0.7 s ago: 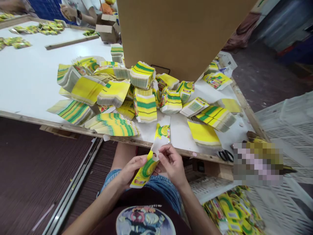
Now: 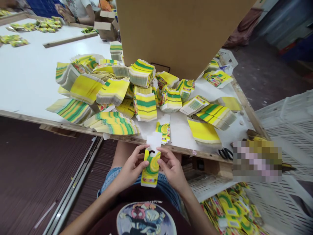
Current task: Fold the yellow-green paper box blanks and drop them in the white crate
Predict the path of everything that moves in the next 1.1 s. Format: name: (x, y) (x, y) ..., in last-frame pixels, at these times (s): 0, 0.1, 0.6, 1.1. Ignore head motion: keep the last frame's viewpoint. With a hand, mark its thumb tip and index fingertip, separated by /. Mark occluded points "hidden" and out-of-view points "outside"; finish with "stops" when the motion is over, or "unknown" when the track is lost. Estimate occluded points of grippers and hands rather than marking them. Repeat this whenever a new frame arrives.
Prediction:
yellow-green paper box blank: (151, 166) (152, 177) (146, 186) (136, 197)
left hand: (150, 163)/(148, 149) (152, 171)/(150, 160) (146, 181)/(148, 167) (135, 194)/(139, 173)
right hand: (158, 159)/(157, 151) (159, 161)/(156, 165) (157, 178)/(151, 168) (140, 186)/(142, 173)

